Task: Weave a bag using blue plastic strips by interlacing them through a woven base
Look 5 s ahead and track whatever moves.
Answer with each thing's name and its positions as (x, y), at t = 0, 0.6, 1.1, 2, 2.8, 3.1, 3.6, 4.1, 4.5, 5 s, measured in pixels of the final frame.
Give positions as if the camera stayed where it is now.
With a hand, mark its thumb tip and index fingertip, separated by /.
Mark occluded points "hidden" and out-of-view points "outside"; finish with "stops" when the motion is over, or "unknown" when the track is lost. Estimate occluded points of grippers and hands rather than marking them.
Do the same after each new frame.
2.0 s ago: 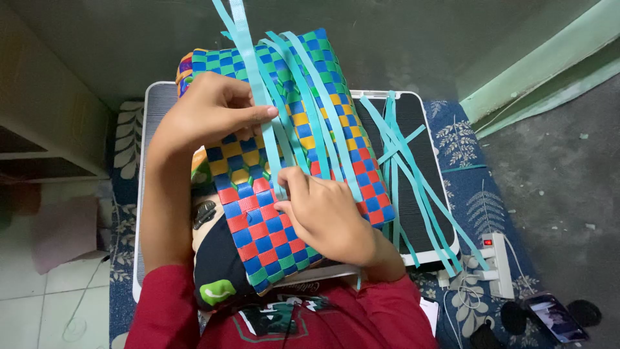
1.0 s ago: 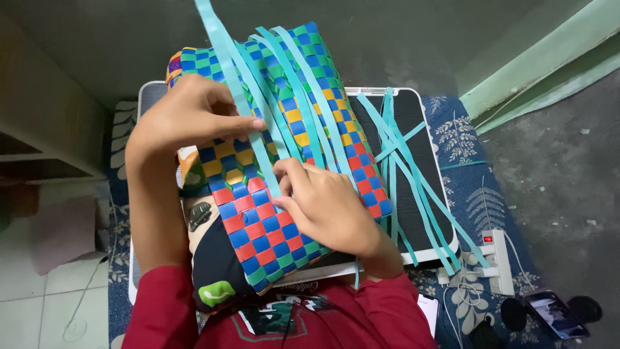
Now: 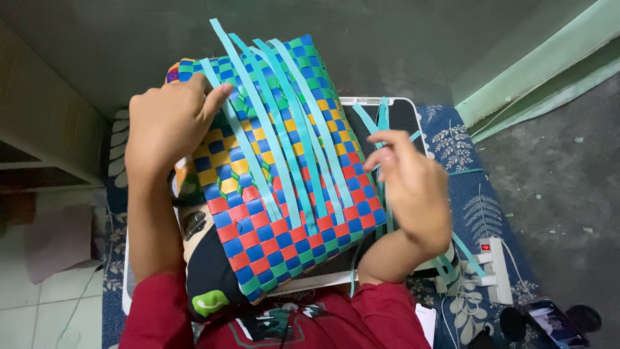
teal plastic strip: (410, 192) (410, 192) (410, 185) (410, 184) (433, 158) (489, 175) (343, 122) (328, 177) (320, 163) (331, 211)
left hand: (228, 88)/(205, 100) (229, 112)/(204, 110) (237, 110)/(233, 92) (221, 105)/(236, 96) (228, 100)/(227, 90) (258, 124)/(256, 114) (282, 157)/(291, 115) (260, 133)/(263, 107) (229, 121)/(219, 97) (231, 95)/(230, 106)
right hand: (390, 149)/(369, 142) (398, 141)/(416, 138) (387, 147)/(397, 143) (393, 139)/(397, 146) (422, 127)/(419, 119) (451, 124)/(457, 121) (364, 186)/(348, 183) (355, 220)/(349, 223) (386, 270)/(374, 258) outside/(454, 333)

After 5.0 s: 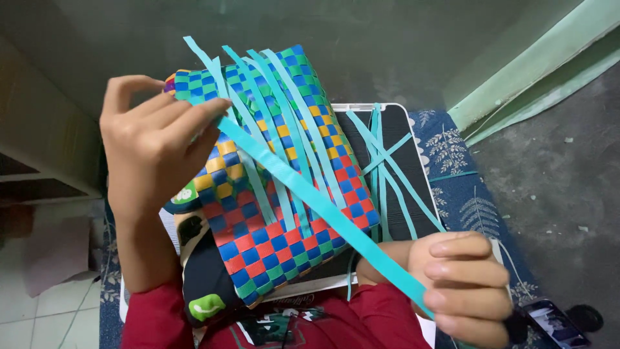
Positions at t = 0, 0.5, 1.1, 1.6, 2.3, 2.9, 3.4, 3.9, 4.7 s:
teal plastic strip: (315, 199) (313, 274) (296, 332) (306, 328) (289, 337) (304, 334) (306, 324) (287, 319) (264, 263)
left hand: (224, 100)/(223, 110) (279, 195)/(276, 197) (223, 181)/(210, 165) (224, 178)/(204, 167) (231, 174)/(202, 168) (222, 163)/(206, 160) (230, 165)/(206, 169) (241, 216)/(230, 199) (205, 143)/(203, 148)
right hand: (471, 335)/(442, 320) (290, 231)/(281, 231) (266, 301)/(268, 294) (282, 304)/(282, 297) (257, 277)/(277, 287) (262, 233)/(277, 260) (263, 248)/(263, 243) (262, 256)/(269, 272) (285, 279)/(263, 277)

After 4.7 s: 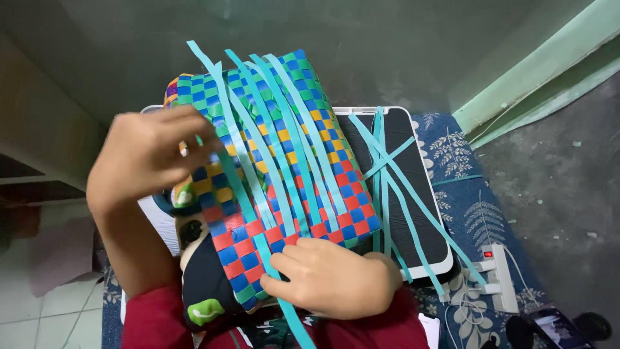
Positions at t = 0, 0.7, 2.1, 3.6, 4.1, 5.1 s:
teal plastic strip: (267, 264) (234, 191) (229, 162) (237, 135) (231, 138) (229, 131)
left hand: (211, 144)/(209, 149) (190, 74)/(186, 76) (211, 138)/(206, 149) (235, 116)/(217, 129) (220, 108)/(219, 114) (219, 95)/(215, 103)
right hand: (288, 280)/(267, 277) (283, 280)/(272, 276) (291, 327)/(273, 298) (267, 287)/(262, 249) (268, 272)/(268, 243) (267, 253)/(269, 240)

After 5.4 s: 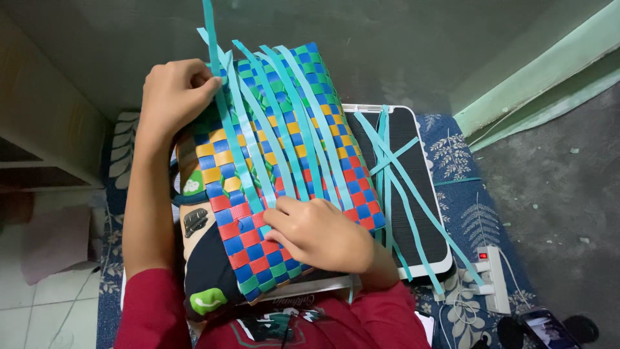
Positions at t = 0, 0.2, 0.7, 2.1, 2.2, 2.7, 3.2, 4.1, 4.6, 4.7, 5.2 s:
teal plastic strip: (225, 116) (228, 117) (229, 118) (226, 139) (226, 139) (218, 122) (216, 124) (219, 122) (218, 117) (217, 115) (226, 136)
left hand: (215, 80)/(211, 90) (221, 79)/(215, 87) (214, 73)/(210, 83) (241, 170)/(212, 130) (240, 170)/(226, 133) (238, 218)/(247, 194) (235, 205)/(241, 191) (228, 188)/(241, 189) (240, 185)/(248, 190) (237, 187)/(245, 186) (231, 161)/(236, 145)
right hand: (267, 235)/(273, 228) (266, 237)/(274, 227) (260, 227)/(277, 227) (272, 215)/(276, 206) (273, 214)/(277, 204) (274, 214)/(278, 203) (272, 216)/(280, 207) (275, 212)/(276, 205) (282, 209)/(278, 206) (290, 209)/(278, 206) (301, 203)/(284, 201)

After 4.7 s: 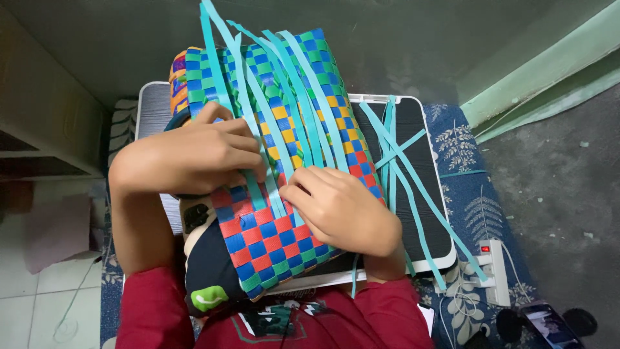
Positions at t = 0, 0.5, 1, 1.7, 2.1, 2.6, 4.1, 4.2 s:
teal plastic strip: (225, 103) (235, 124) (239, 114) (244, 108) (247, 103) (257, 113) stops
left hand: (246, 178)/(254, 178) (238, 152)/(244, 134) (247, 171)/(233, 150) (246, 179)/(228, 157) (244, 169)/(233, 159) (218, 174)/(214, 161) (235, 187)/(241, 163) (235, 188)/(241, 164)
right hand: (301, 203)/(288, 199) (312, 196)/(295, 195) (444, 133)/(438, 119) (430, 129)/(426, 113) (414, 127)/(422, 110) (394, 132)/(401, 128) (376, 126)/(380, 126) (378, 123)/(382, 125)

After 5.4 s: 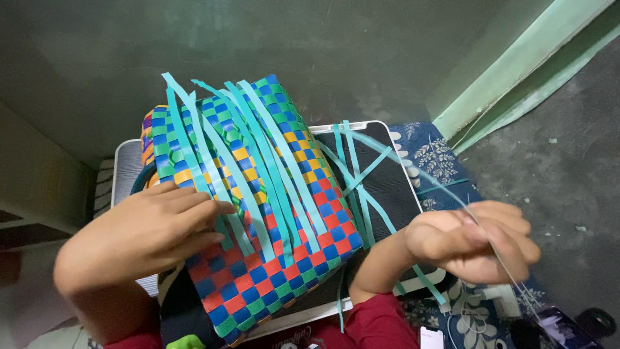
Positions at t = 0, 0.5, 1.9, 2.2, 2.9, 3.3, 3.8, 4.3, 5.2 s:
light blue plastic strip: (460, 202) (394, 221) (371, 239) (374, 251) (330, 300) (282, 302) (279, 323) outside outside
left hand: (217, 242)/(224, 215) (257, 223)/(277, 189) (217, 264)/(194, 209) (219, 225)/(207, 223) (242, 216)/(239, 224) (257, 231)/(254, 228) (234, 238)/(222, 243) (216, 250)/(197, 250) (216, 250)/(192, 241)
right hand: (492, 234)/(489, 232) (533, 332)/(508, 304) (510, 330)/(485, 297) (499, 336)/(479, 300) outside/(463, 322) (291, 283)/(289, 289) (245, 275)/(248, 257) (274, 312)/(273, 301) outside/(262, 337)

